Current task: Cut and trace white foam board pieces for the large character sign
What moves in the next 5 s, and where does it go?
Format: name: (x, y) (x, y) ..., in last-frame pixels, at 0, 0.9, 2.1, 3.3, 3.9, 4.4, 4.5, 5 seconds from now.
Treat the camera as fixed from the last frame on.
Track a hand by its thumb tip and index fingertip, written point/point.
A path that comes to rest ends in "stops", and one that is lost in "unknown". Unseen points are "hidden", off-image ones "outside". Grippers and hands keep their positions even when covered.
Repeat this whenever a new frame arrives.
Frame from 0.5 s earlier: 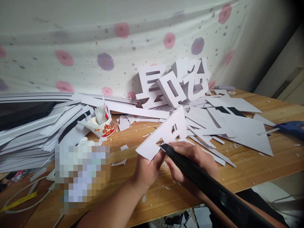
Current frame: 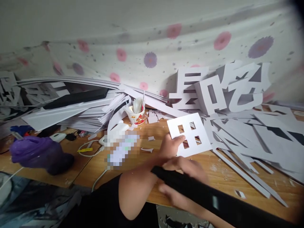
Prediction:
white foam square with four holes: (189, 134) (204, 145) (207, 144) (201, 145) (200, 145) (201, 143) (205, 143) (195, 131)
black utility knife: (209, 198) (282, 189) (283, 195) (253, 194) (255, 197) (261, 197) (266, 199) outside
left hand: (187, 135)/(188, 134) (192, 141)/(196, 137) (181, 123)/(185, 127) (190, 134)/(184, 135) (193, 137)/(189, 134) (199, 141)/(194, 138) (199, 144)/(199, 139) (194, 141)/(198, 133)
right hand: (161, 179)/(166, 172) (223, 143)/(228, 138) (233, 145)/(240, 143) (223, 149)/(230, 145) (222, 148)/(229, 145) (225, 147)/(231, 144) (230, 148)/(237, 146) (258, 144)/(265, 141)

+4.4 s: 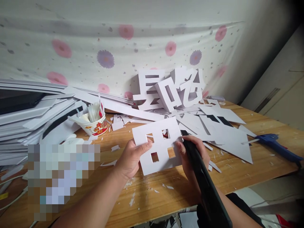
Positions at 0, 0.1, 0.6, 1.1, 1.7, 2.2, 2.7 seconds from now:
white foam square with four holes: (159, 145) (161, 144) (153, 133) (163, 147) (170, 161) (159, 144) (130, 126)
black utility knife: (204, 181) (207, 182) (235, 172) (238, 169) (227, 161) (222, 160) (175, 221)
left hand: (154, 144)/(152, 142) (154, 148)/(157, 141) (152, 145)/(156, 135) (149, 147)/(162, 140) (156, 145)/(160, 142) (147, 137)/(148, 135) (126, 129)/(124, 126)
right hand: (178, 143)/(182, 139) (181, 143)/(186, 140) (198, 134)/(202, 130) (192, 136)/(194, 132) (191, 135)/(193, 130) (194, 135)/(197, 129) (159, 195)/(155, 184)

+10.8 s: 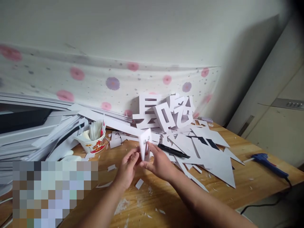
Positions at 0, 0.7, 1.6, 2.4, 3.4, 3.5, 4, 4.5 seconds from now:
white foam square with four holes: (145, 142) (139, 153) (135, 153) (145, 158) (153, 155) (153, 156) (157, 160) (152, 160)
U-shaped white foam piece: hidden (200, 144) (209, 133) (152, 181) (149, 185) (150, 188) (154, 189) (151, 189)
left hand: (139, 153)/(141, 148) (128, 148)/(127, 147) (124, 147)/(125, 145) (131, 154)/(136, 148) (135, 160)/(138, 142) (136, 161)/(139, 142) (141, 159)/(141, 154) (137, 157)/(136, 153)
right hand: (141, 162)/(145, 144) (193, 147)/(195, 146) (217, 129)/(221, 130) (174, 160)/(166, 153) (174, 154)/(176, 151) (167, 157)/(169, 146) (168, 155)/(170, 151) (172, 152)/(173, 152)

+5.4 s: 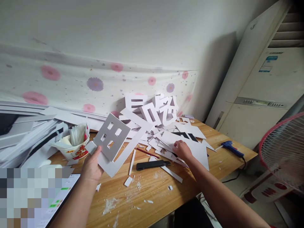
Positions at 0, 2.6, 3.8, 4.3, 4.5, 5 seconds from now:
white foam square with four holes: (112, 136) hidden (129, 143) (185, 132) (194, 129) (195, 131)
U-shaped white foam piece: (126, 154) hidden (137, 163) (188, 149) (199, 139) (199, 140)
large white foam sheet: (196, 151) (196, 151) (205, 131) (289, 139) (285, 142) (233, 161)
right hand: (172, 148)/(174, 146) (198, 140)/(199, 139) (213, 148)/(209, 145) (278, 168)/(275, 165) (278, 173)/(272, 169) (229, 171)/(224, 170)

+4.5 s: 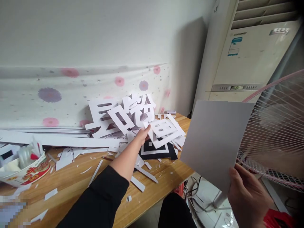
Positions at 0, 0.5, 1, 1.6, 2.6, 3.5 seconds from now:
black utility knife: (123, 174) (123, 174) (123, 174) (123, 174) (123, 174) (146, 139)
large white foam sheet: (216, 141) (176, 168) (92, 147) (92, 147) (39, 165) (99, 153)
black paper character template: (157, 149) (157, 149) (157, 149) (177, 132) (159, 143) (159, 143)
left hand: (148, 126)/(148, 127) (133, 153)/(135, 155) (81, 162)/(80, 155) (78, 164)/(77, 156) (66, 164)/(72, 159) (82, 164)/(93, 168)
right hand: (232, 169)/(231, 163) (189, 172)/(189, 171) (158, 158)/(151, 153) (185, 124)/(185, 127) (143, 161)/(140, 156) (139, 142)/(140, 139)

